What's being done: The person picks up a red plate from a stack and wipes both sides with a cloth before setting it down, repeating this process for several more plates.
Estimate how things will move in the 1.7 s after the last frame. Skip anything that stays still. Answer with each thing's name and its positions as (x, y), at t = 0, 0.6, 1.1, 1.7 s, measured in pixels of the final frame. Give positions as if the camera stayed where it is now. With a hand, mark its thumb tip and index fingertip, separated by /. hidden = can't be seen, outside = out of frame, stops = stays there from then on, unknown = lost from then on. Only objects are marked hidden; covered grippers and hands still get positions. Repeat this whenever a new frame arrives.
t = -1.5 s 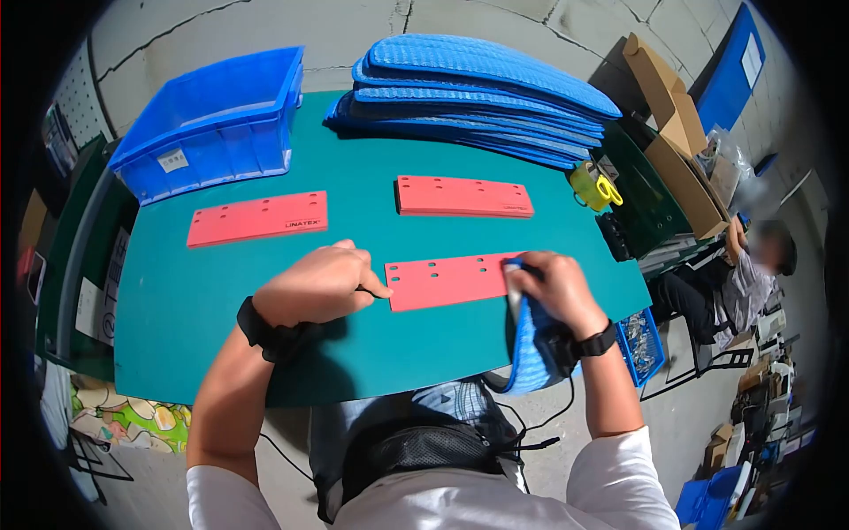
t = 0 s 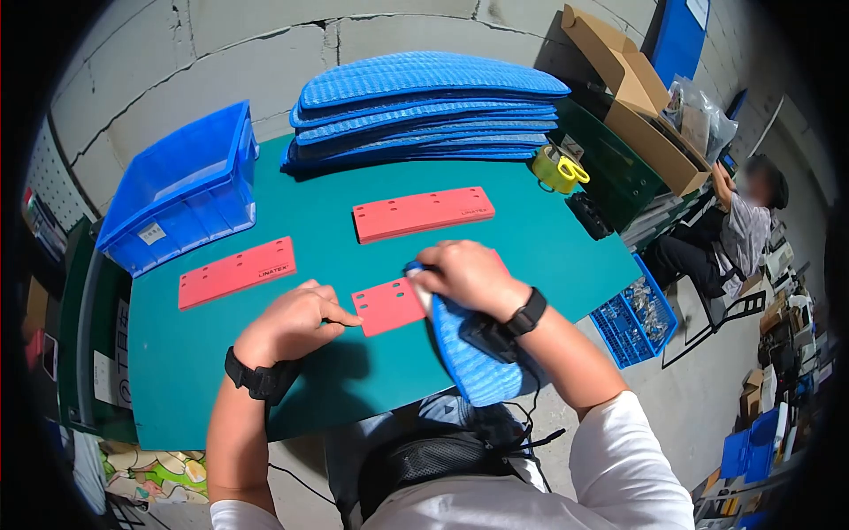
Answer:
red perforated plate: (422, 297) (437, 291) (448, 308) (428, 307)
blue cleaning cloth pad: (471, 347) (542, 338) stops
left hand: (336, 330)/(355, 326) (372, 324)/(375, 283) (373, 327)/(376, 304) (365, 342)/(359, 295)
right hand: (419, 277)/(428, 269) (524, 250)/(527, 245) stops

